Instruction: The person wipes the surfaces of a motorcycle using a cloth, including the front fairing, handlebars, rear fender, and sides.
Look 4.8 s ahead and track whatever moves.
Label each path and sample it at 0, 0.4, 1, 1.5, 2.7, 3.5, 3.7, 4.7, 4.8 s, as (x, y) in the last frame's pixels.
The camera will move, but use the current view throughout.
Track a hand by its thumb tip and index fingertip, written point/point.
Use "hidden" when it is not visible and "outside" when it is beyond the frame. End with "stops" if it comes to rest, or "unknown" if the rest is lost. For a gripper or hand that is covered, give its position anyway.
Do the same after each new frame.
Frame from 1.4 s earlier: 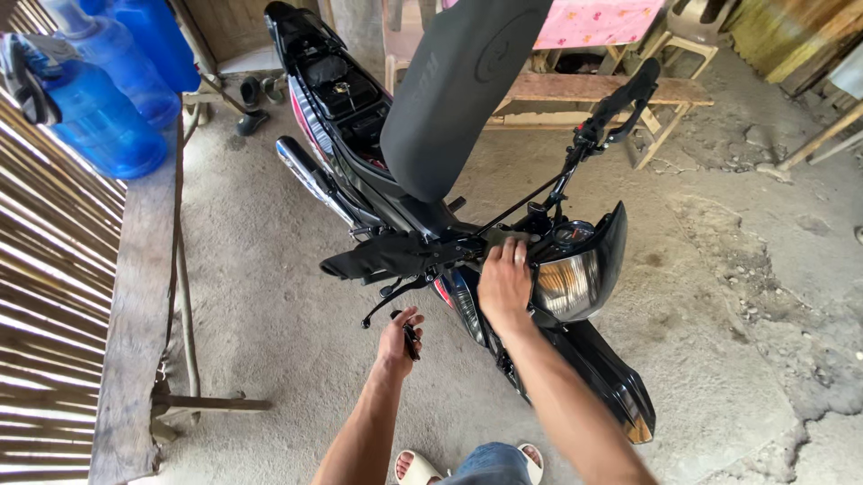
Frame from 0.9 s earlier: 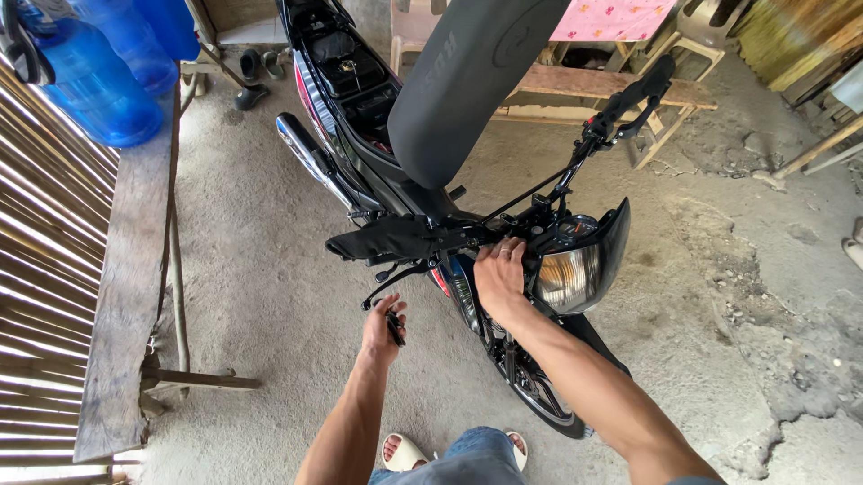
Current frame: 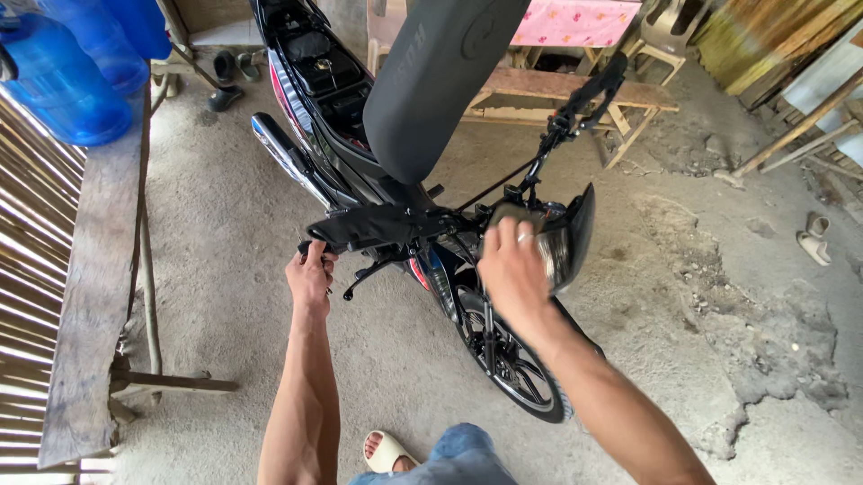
olive-green cloth: (515, 216) (551, 301) (543, 338) hidden hidden (503, 351) (503, 339) (483, 291) (486, 306)
bunch of keys: (309, 251) (343, 270) (435, 311) (384, 303) (428, 311) (416, 376) (410, 373) (369, 307) (371, 309)
black motorcycle's handlebar and steering assembly: (483, 226) (497, 225) (513, 244) (500, 211) stops
left hand: (320, 241)/(328, 254) (363, 260)/(366, 271) (455, 289)/(452, 311) (385, 299)/(391, 315) (440, 298)/(439, 313) (421, 372)/(409, 387) (418, 368)/(406, 383) (401, 299)/(391, 312) (403, 300)/(394, 313)
right hand: (497, 262)/(502, 238) (545, 311)/(556, 305) (555, 340)/(557, 334) (552, 274)/(560, 266) (536, 284)/(546, 276) (512, 366)/(497, 351) (517, 352)/(525, 345) (492, 309)/(505, 303) (497, 323)/(511, 315)

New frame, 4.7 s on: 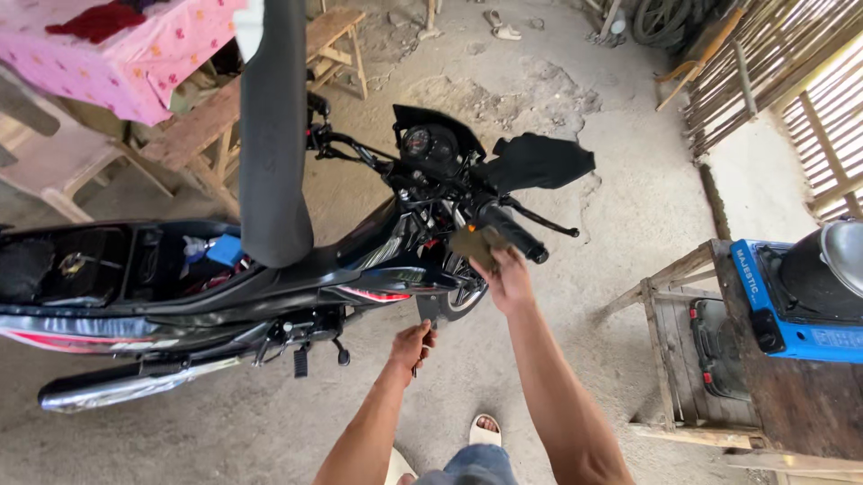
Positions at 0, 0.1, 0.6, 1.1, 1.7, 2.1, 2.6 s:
olive-green cloth: (476, 245) (493, 250) (531, 239) (517, 249) (509, 237) (499, 240) (453, 227)
bunch of keys: (419, 358) (424, 357) (462, 337) (479, 334) (471, 344) (465, 343) (429, 338)
left hand: (429, 324)/(434, 339) (432, 322)/(438, 337) (468, 302)/(475, 314) (478, 298)/(487, 308) (468, 308)/(476, 317) (464, 306)/(471, 315) (425, 304)/(435, 312)
right hand: (498, 247)/(496, 234) (515, 249)/(511, 235) (548, 247)/(546, 225) (536, 259)/(536, 241) (508, 248)/(508, 233) (503, 243)/(496, 231) (477, 235)/(465, 228)

